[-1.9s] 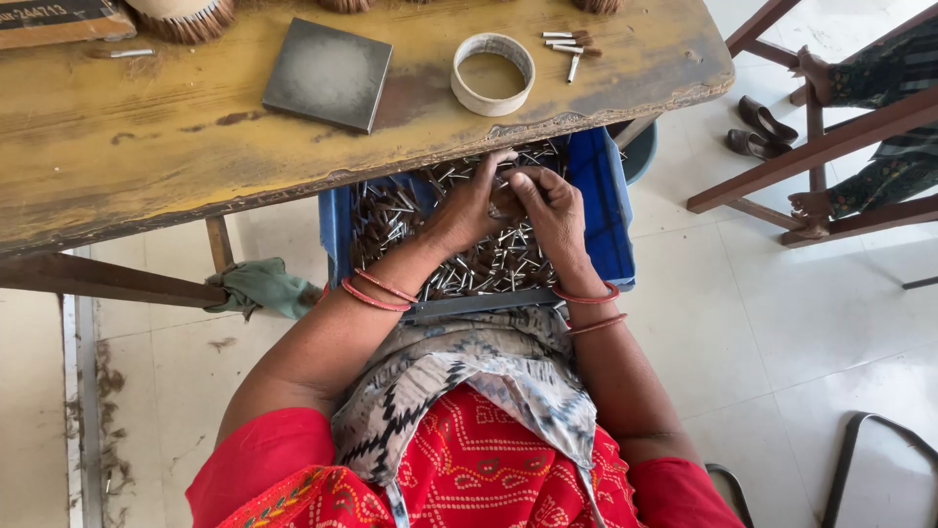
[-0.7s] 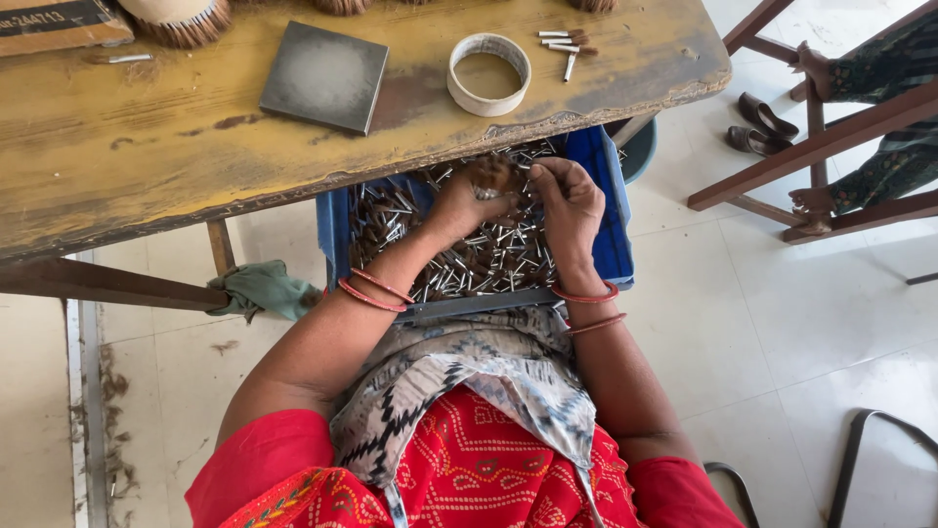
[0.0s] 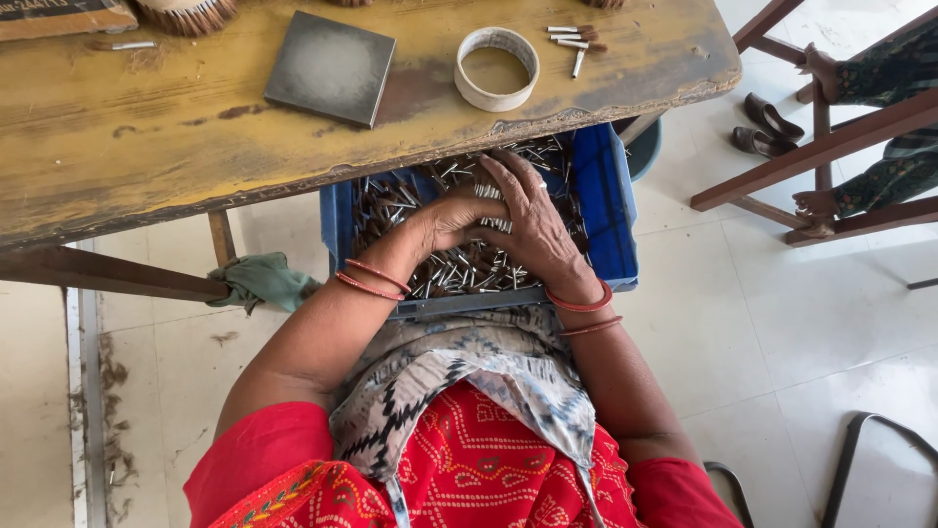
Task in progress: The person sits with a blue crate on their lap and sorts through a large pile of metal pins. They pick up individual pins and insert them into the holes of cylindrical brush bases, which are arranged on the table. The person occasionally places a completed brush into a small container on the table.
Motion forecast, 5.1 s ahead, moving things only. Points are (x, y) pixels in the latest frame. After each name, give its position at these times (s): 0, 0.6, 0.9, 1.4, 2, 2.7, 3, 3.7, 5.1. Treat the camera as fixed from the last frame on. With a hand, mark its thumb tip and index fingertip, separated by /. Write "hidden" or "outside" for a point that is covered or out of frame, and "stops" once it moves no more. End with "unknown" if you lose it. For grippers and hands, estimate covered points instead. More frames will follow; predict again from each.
bunch of brown bristle tufts with metal ferrules: (492, 207) (497, 180) (512, 207) (539, 55) (473, 37) (491, 49) stops
left hand: (507, 211)/(517, 192) (512, 209)/(501, 171) (524, 252)/(517, 147) (526, 250)/(537, 238) (502, 284)/(521, 275) (443, 202)/(403, 163) (451, 185)/(425, 152) (452, 262)/(458, 226) (490, 178)/(495, 187)
right hand: (479, 233)/(485, 157) (490, 213)/(524, 151) (485, 206)/(498, 196) outside/(518, 8) (427, 42)/outside (526, 196)/(528, 190) (499, 246)/(457, 215) (490, 287)/(483, 253) (519, 177)/(519, 160)

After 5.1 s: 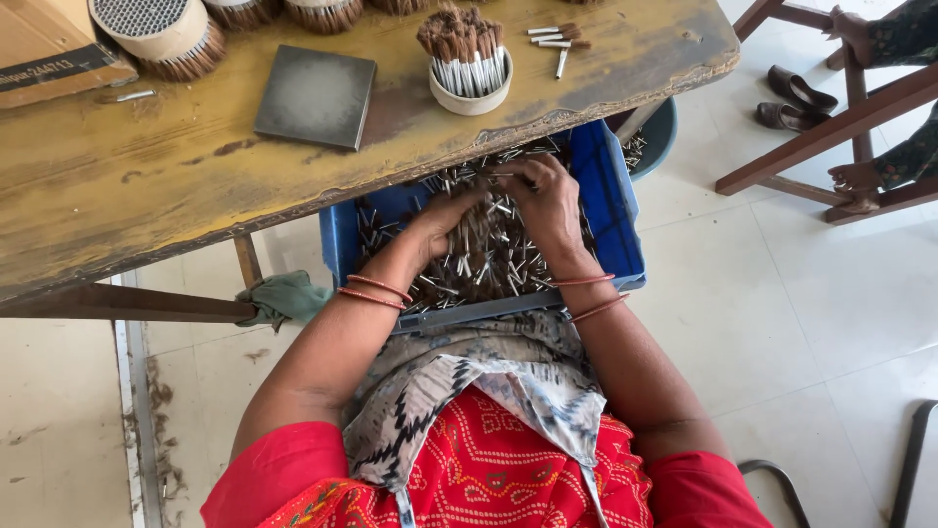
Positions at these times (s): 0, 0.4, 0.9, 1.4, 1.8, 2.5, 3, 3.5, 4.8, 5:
bunch of brown bristle tufts with metal ferrules: (478, 205) (485, 195) (473, 213) (479, 202) (470, 211) (458, 200) (472, 186) (469, 217) (467, 201) (485, 194)
left hand: (483, 183)/(490, 192) (495, 220)/(497, 188) (476, 173)/(483, 178) (502, 220)/(495, 195) (476, 179)/(481, 174) (464, 170)/(471, 174) (493, 202)/(490, 194) (473, 169)/(490, 186) (488, 185)/(495, 189) (497, 217)/(496, 183)
right hand: (504, 182)/(503, 165) (482, 197)/(487, 161) (498, 209)/(471, 189) (492, 199)/(485, 189) (485, 197)/(473, 176) (476, 216)/(470, 200) (483, 189)/(487, 175) (479, 203)/(479, 188) (468, 225)/(472, 208) (475, 203)/(490, 159)

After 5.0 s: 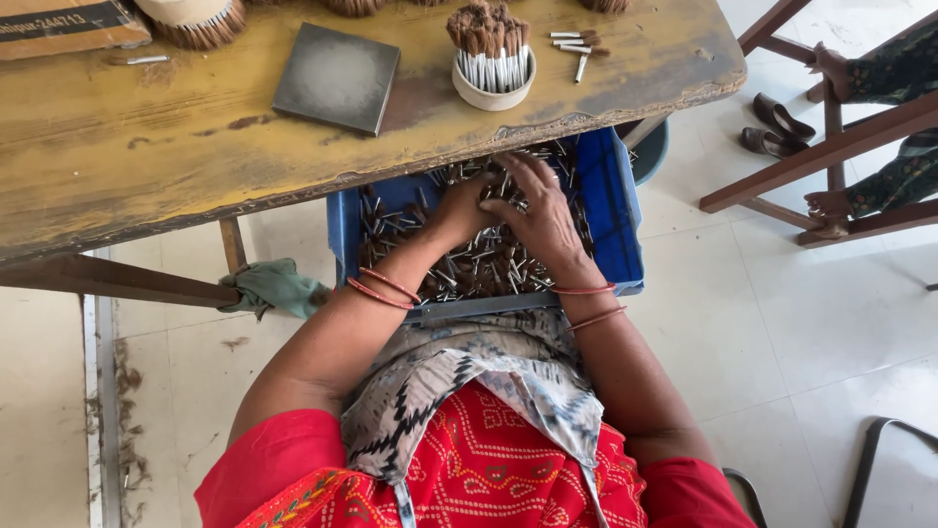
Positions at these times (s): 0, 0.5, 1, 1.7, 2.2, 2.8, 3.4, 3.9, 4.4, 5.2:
bunch of brown bristle tufts with metal ferrules: (495, 189) (487, 204) (480, 193) (482, 213) (469, 195) (514, 193) (492, 192) (491, 195) (477, 192) (503, 190)
left hand: (503, 214)/(504, 179) (493, 166)/(506, 179) (493, 207)/(491, 186) (503, 213)/(509, 202) (472, 162)/(484, 171) (533, 209)/(544, 193) (506, 204)/(505, 187) (509, 212)/(508, 190) (506, 183)/(511, 177) (522, 217)/(525, 187)
right hand: (489, 197)/(507, 154) (522, 182)/(517, 169) (487, 208)/(477, 192) (471, 231)/(467, 174) (485, 214)/(476, 200) (483, 227)/(519, 152) (490, 224)/(496, 172) (500, 202)/(499, 185) (494, 216)/(495, 200) (532, 181)/(534, 162)

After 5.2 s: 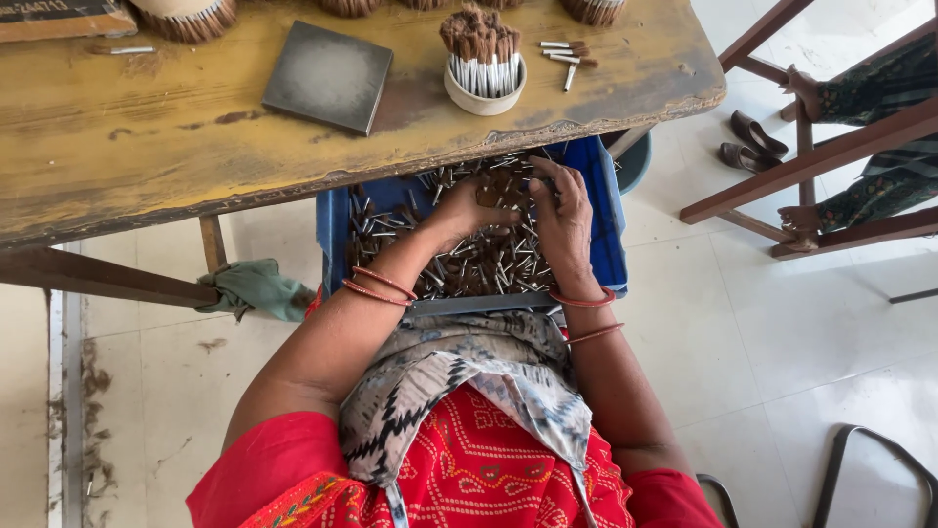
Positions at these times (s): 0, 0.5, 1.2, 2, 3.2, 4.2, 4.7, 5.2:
bunch of brown bristle tufts with metal ferrules: (500, 191) (491, 186) (493, 209) (491, 193) (496, 206) (490, 206) (484, 185) (487, 185)
left hand: (518, 218)/(521, 188) (504, 206)/(494, 187) (511, 220)/(522, 199) (508, 180)/(507, 186) (510, 221)/(516, 198) (513, 222)/(525, 196) (494, 173)/(501, 173) (504, 190)/(511, 173)
right hand: (530, 182)/(533, 163) (500, 204)/(500, 189) (475, 238)/(488, 163) (527, 189)/(529, 179) (496, 206)/(505, 174) (477, 234)/(487, 168) (479, 224)/(475, 215) (477, 214)/(514, 146)

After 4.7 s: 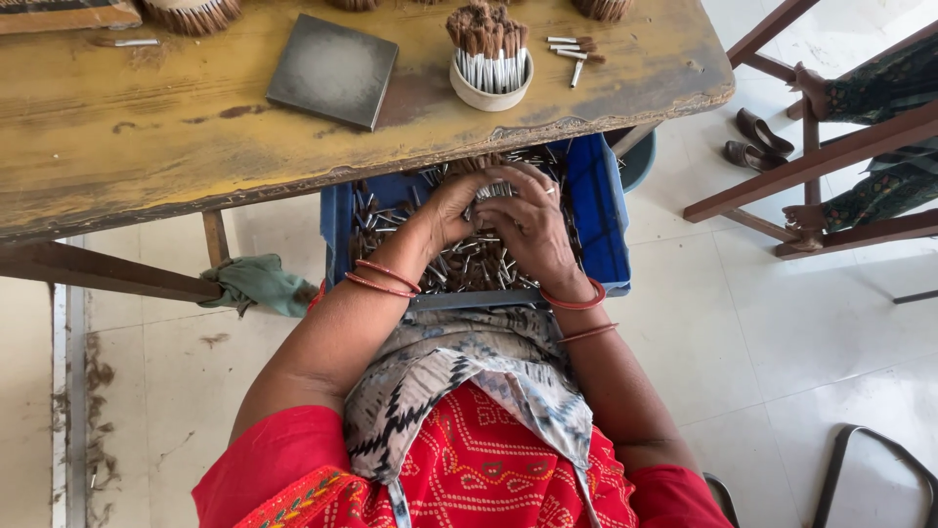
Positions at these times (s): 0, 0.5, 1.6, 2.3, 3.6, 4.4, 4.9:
bunch of brown bristle tufts with metal ferrules: (488, 185) (491, 184) (493, 210) (500, 196) (509, 195) (513, 196) (517, 192)
left hand: (499, 172)/(505, 172) (508, 189)/(516, 173) (516, 227)/(520, 189) (513, 213)/(508, 184) (522, 209)/(518, 172) (523, 222)/(524, 162) (530, 220)/(528, 183)
right hand: (483, 224)/(479, 214) (481, 214)/(520, 145) (479, 238)/(489, 165) (516, 183)/(512, 172) (511, 192)/(521, 163) (530, 177)/(524, 176) (543, 176)/(542, 170)

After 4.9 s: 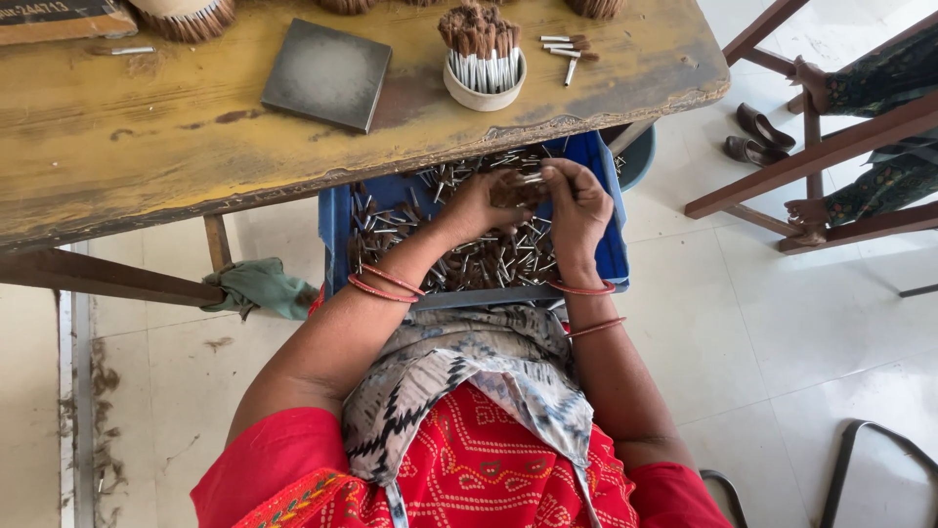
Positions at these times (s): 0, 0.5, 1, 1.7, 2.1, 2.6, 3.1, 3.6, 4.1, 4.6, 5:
bunch of brown bristle tufts with metal ferrules: (516, 189) (495, 179) (485, 181) (481, 212) (479, 207) (467, 184) (507, 196) (531, 134) (453, 7) (459, 17) (474, 42)
left hand: (529, 217)/(527, 180) (519, 197)/(518, 167) (504, 175)/(503, 161) (504, 225)/(513, 191) (486, 218)/(490, 191) (485, 206)/(482, 193) (522, 261)/(514, 154) (522, 269)/(532, 250) (515, 283)/(522, 261) (508, 285)/(518, 273) (475, 208)/(478, 186)
right hand: (541, 172)/(540, 166) (521, 180)/(526, 156) (515, 192)/(513, 182) (473, 240)/(488, 165) (478, 239)/(492, 168) (486, 246)/(518, 189) (499, 209)/(504, 204) (523, 93)/(536, 106) (442, 24)/(438, 15) (413, 64)/outside (447, 178)/(446, 166)

